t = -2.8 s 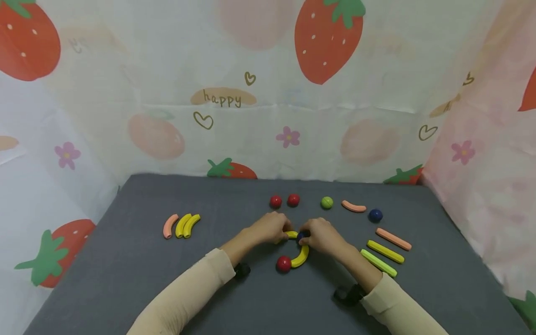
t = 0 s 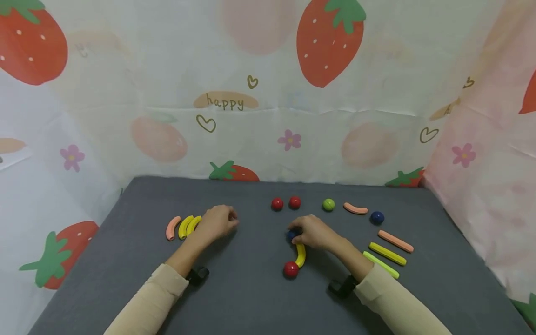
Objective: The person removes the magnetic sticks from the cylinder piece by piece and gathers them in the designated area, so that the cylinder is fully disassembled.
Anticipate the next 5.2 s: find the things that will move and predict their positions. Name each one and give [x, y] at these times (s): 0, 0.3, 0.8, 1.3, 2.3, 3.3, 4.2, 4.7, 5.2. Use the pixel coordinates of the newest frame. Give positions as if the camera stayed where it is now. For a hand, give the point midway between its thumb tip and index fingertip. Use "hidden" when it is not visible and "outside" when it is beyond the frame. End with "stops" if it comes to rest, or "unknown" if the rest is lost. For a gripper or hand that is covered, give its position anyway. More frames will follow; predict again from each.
curved yellow magnetic stick: [301, 255] [300, 254] [300, 253] [292, 243] [285, 241] [278, 245] stops
red magnetic ball: [291, 270] [291, 270] [291, 270] [304, 260] [299, 245] [293, 246] [302, 239] [309, 206] [309, 199]
dark blue magnetic ball: [292, 237] [290, 236] [291, 236] [275, 238] hidden [262, 260] stops
left hand: [237, 217] [267, 225] [290, 231] [276, 233] [269, 236] [279, 241] stops
right hand: [286, 231] [285, 229] [291, 245] [287, 240] [288, 240] [285, 242] [293, 236] [300, 205] [299, 197]

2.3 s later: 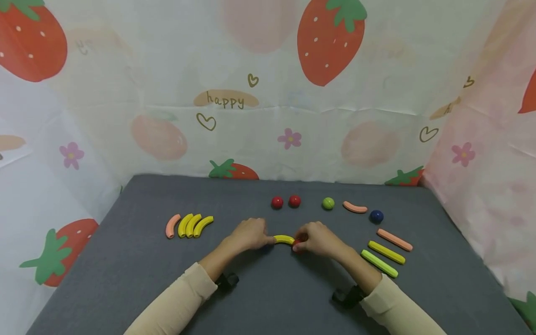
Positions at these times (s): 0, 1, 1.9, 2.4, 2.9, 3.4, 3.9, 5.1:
red magnetic ball: [298, 244] [293, 245] [301, 237] [309, 204] [309, 198] stops
dark blue magnetic ball: hidden [262, 258] [263, 258] [263, 259] [263, 259] [263, 258] [262, 258] [273, 248]
left hand: [269, 234] [279, 239] [277, 240] [277, 239] [277, 239] [276, 240] [271, 240] [275, 243]
right hand: [288, 239] [285, 240] [292, 235] [299, 203] [299, 195] [299, 194] [286, 213] [281, 244]

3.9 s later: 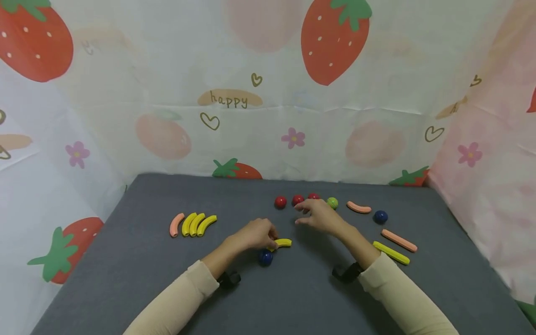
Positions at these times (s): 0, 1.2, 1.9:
curved yellow magnetic stick: [281, 243] [289, 246] [292, 249]
dark blue magnetic ball: [265, 258] [276, 247] [263, 229]
left hand: [275, 239] [278, 243] [265, 227]
right hand: [290, 213] [284, 243] [287, 244]

